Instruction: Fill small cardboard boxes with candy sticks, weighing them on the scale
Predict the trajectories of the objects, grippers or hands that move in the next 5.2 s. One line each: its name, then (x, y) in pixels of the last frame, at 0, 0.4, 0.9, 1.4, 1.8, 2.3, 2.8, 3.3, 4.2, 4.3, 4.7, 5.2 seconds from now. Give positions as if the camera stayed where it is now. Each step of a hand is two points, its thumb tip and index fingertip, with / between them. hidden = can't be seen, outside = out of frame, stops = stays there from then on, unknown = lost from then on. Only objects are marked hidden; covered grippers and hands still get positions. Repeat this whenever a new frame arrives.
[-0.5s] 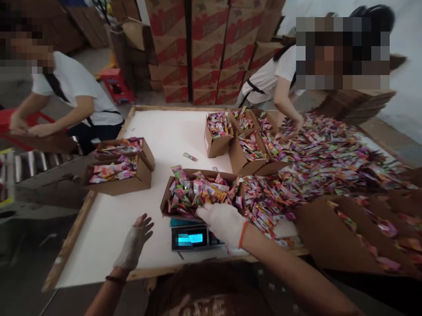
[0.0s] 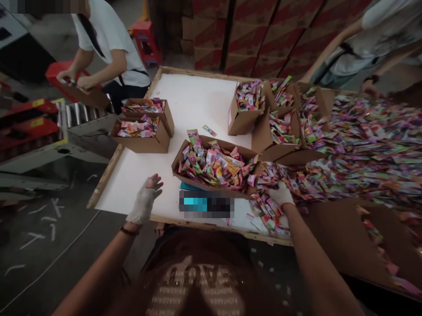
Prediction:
handful of candy sticks: (267, 186) (244, 175) (208, 158) hidden hidden hidden hidden hidden hidden hidden hidden hidden
left hand: (152, 176)/(157, 175) (157, 172)/(158, 165) (194, 153)/(193, 140) (152, 176)/(154, 174) (152, 184)/(154, 182) (153, 189)/(156, 187) (155, 187)/(158, 184) (152, 193)/(154, 190) (162, 195)/(161, 190) (163, 195)/(162, 190) (154, 204)/(155, 199) unknown

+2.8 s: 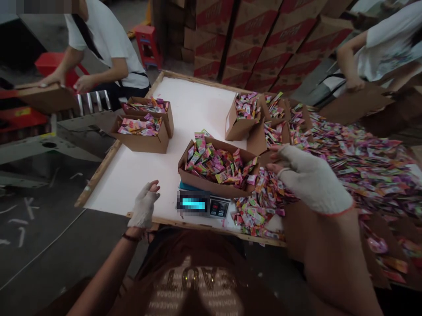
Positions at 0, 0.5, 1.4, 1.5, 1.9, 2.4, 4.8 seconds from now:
small cardboard box of candy: (218, 167) (218, 167) (218, 167) (218, 167) (218, 167) (218, 167) (130, 155)
small cardboard box of candy: (332, 236) (332, 236) (332, 236) (332, 236) (332, 236) (332, 236) (248, 164)
left hand: (157, 183)/(158, 182) (154, 189)/(154, 188) (162, 192)/(160, 188) (164, 192)/(162, 188) (154, 202)/(154, 198) unknown
right hand: (272, 165)/(266, 153) (250, 173)/(235, 168) unknown

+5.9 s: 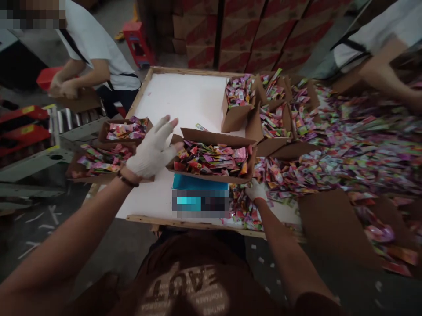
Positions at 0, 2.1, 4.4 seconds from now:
left hand: (182, 145)/(178, 123) (160, 188)/(163, 187) unknown
right hand: (245, 187)/(247, 182) (288, 167)/(277, 161) (233, 146)/(229, 128)

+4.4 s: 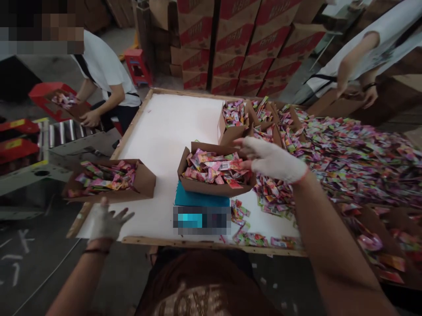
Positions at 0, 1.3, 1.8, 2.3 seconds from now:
small cardboard box of candy: (216, 170) hidden hidden (124, 174)
small cardboard box of candy: (353, 239) (353, 239) (337, 233) (256, 175)
right hand: (240, 164)/(234, 147) (273, 205)/(278, 196) (328, 220)/(324, 219) (246, 193)/(237, 187)

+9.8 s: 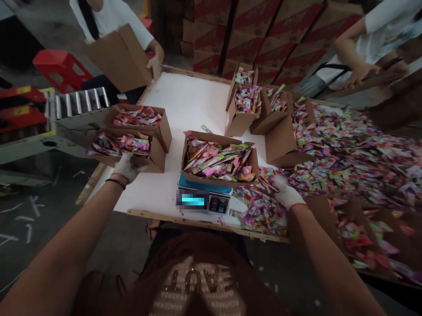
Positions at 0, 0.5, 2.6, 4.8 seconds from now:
small cardboard box of candy: (127, 149) (130, 134) stops
small cardboard box of candy: (220, 161) (220, 161) hidden (146, 165)
handful of candy sticks: (267, 180) (289, 154) hidden hidden
left hand: (134, 152)/(136, 152) (140, 160)/(144, 164) unknown
right hand: (273, 193)/(268, 190) (295, 169)/(288, 169) (267, 155)/(262, 153) (253, 202)/(260, 197)

